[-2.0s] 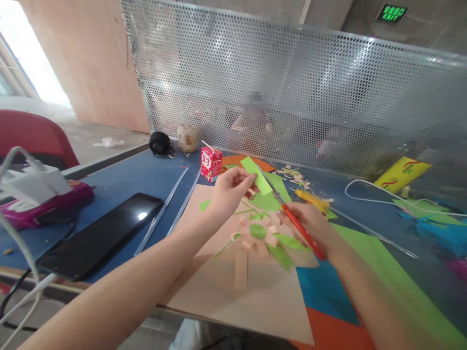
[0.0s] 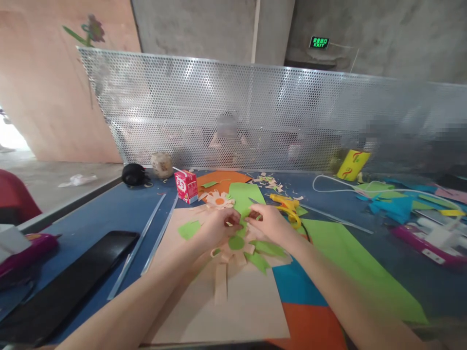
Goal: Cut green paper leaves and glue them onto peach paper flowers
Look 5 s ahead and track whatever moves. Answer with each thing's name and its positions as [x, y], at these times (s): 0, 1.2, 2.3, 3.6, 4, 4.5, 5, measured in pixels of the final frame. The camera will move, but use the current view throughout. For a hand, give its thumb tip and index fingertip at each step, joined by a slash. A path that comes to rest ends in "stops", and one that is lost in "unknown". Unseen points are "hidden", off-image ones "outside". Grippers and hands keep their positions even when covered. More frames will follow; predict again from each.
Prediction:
green paper leaf strip: [244, 218] [259, 207] [262, 206] [252, 221] [252, 222] [255, 219] hidden
thin green paper scrap: [203, 268] [203, 268] [201, 256] hidden hidden hidden hidden
left hand: [240, 226]/[239, 224] [229, 222]/[232, 221] [205, 259]/[203, 241] [252, 183]/[255, 182] [259, 180]/[259, 179] [241, 206]/[232, 210] [237, 237]/[226, 232]
right hand: [246, 220]/[247, 221] [262, 206]/[267, 209] [265, 205]/[269, 208] [258, 215]/[257, 218] [257, 215]/[256, 217] [259, 213]/[259, 216] [282, 194]/[281, 196]

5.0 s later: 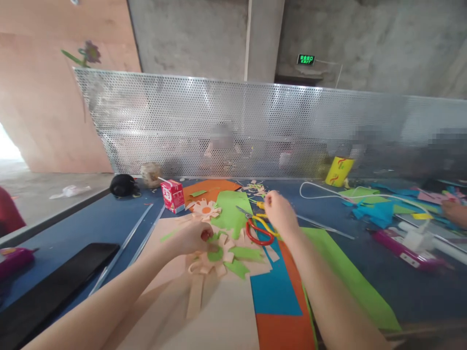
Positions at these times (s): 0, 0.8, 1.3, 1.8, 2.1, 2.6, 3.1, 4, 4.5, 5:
green paper leaf strip: hidden hidden hidden hidden [237, 213] [226, 216] [229, 215] [231, 216] [231, 216] [229, 212]
peach paper flower with green center: [215, 253] [216, 248] [206, 227] [207, 233] [210, 240] [215, 238] [214, 237] [211, 237] stops
left hand: [218, 247]/[208, 241] [217, 240]/[212, 233] [210, 219]/[196, 222] [210, 224]/[207, 220] [209, 231]/[213, 224] [218, 234]/[217, 230] [217, 235]/[210, 232] [215, 229]/[210, 225] [217, 231]/[211, 232] [218, 229]/[210, 232]
right hand: [265, 202]/[265, 204] [279, 208]/[284, 207] [240, 229]/[237, 223] [241, 225]/[236, 226] [243, 214]/[237, 210] [232, 216]/[233, 202] [231, 218]/[234, 218] [226, 225]/[225, 215] [225, 223]/[225, 216] [229, 216]/[231, 221]

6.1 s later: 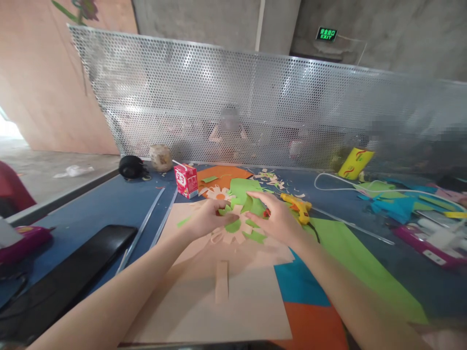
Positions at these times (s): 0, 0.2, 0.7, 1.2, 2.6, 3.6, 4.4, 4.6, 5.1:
right hand: [249, 213]/[247, 193] [247, 217]/[246, 194] [250, 211]/[244, 203] [253, 209]/[246, 205] [254, 207]/[247, 206] [248, 212]/[246, 211] [248, 213]/[249, 208] stops

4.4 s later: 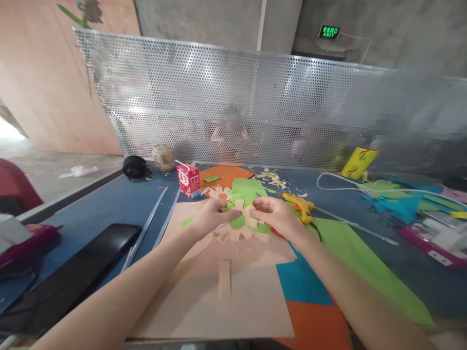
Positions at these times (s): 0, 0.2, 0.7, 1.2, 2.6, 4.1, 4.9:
green paper leaf strip: [248, 202] [249, 202] [249, 203] [246, 206] [257, 204] [257, 197] [246, 209]
peach paper flower with green center: [237, 221] [238, 221] [237, 222] [228, 225] [236, 207] [233, 208] [231, 216]
left hand: [243, 212]/[237, 218] [243, 211]/[240, 216] [243, 212]/[239, 218] [236, 216]/[233, 217] [197, 178]/[219, 200] [231, 212]/[231, 205] [243, 217]/[243, 219]
right hand: [250, 212]/[250, 207] [251, 211]/[252, 206] [249, 213]/[251, 206] [252, 204]/[247, 214] [249, 209]/[253, 197] [261, 196]/[263, 193] [248, 213]/[248, 204]

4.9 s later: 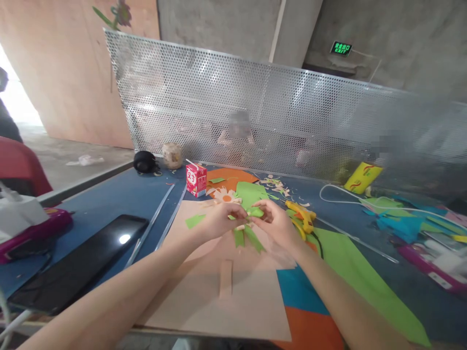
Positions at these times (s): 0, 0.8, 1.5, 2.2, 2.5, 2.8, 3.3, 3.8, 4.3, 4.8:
green paper leaf strip: [251, 212] [225, 185] [226, 185] [221, 183] [222, 178] [223, 182] stops
yellow hot glue gun: [302, 214] [299, 208] [302, 211] [303, 186] [274, 191] [264, 197] [263, 198] [264, 197] stops
left hand: [248, 220]/[248, 222] [229, 194]/[229, 195] [230, 196]/[230, 197] [225, 188]/[223, 191] [223, 184]/[222, 187] [225, 186]/[223, 189] stops
right hand: [253, 216]/[254, 207] [297, 214]/[301, 214] [299, 216]/[302, 217] [294, 192]/[294, 188] [273, 200]/[265, 205] [264, 209]/[265, 223] [264, 209]/[264, 221] [265, 208]/[267, 219] stops

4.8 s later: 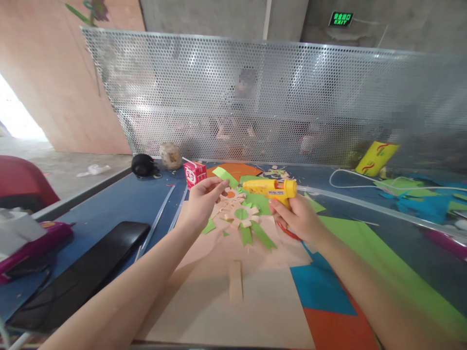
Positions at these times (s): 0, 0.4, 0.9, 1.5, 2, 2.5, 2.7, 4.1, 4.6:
green paper leaf strip: [225, 176] [222, 176] [225, 178] [234, 183] [225, 182] [225, 182] [225, 181] [241, 186] [257, 207]
yellow hot glue gun: [271, 189] [270, 192] [282, 180] [303, 175] [272, 190] [270, 193] [270, 193] [308, 203] [318, 207]
left hand: [229, 182]/[226, 186] [226, 182]/[223, 185] [228, 183]/[226, 187] [238, 192]/[236, 190] [229, 187]/[226, 187] [228, 187]/[225, 187] [228, 187]/[226, 187] [243, 195]/[241, 188] [254, 214]/[258, 206]
right hand: [272, 201]/[276, 212] [271, 203]/[278, 216] [282, 187]/[279, 191] [293, 182]/[291, 181] [271, 203]/[276, 211] [270, 206]/[278, 213] [269, 206]/[279, 213] [307, 195]/[315, 203] [265, 206]/[263, 206]

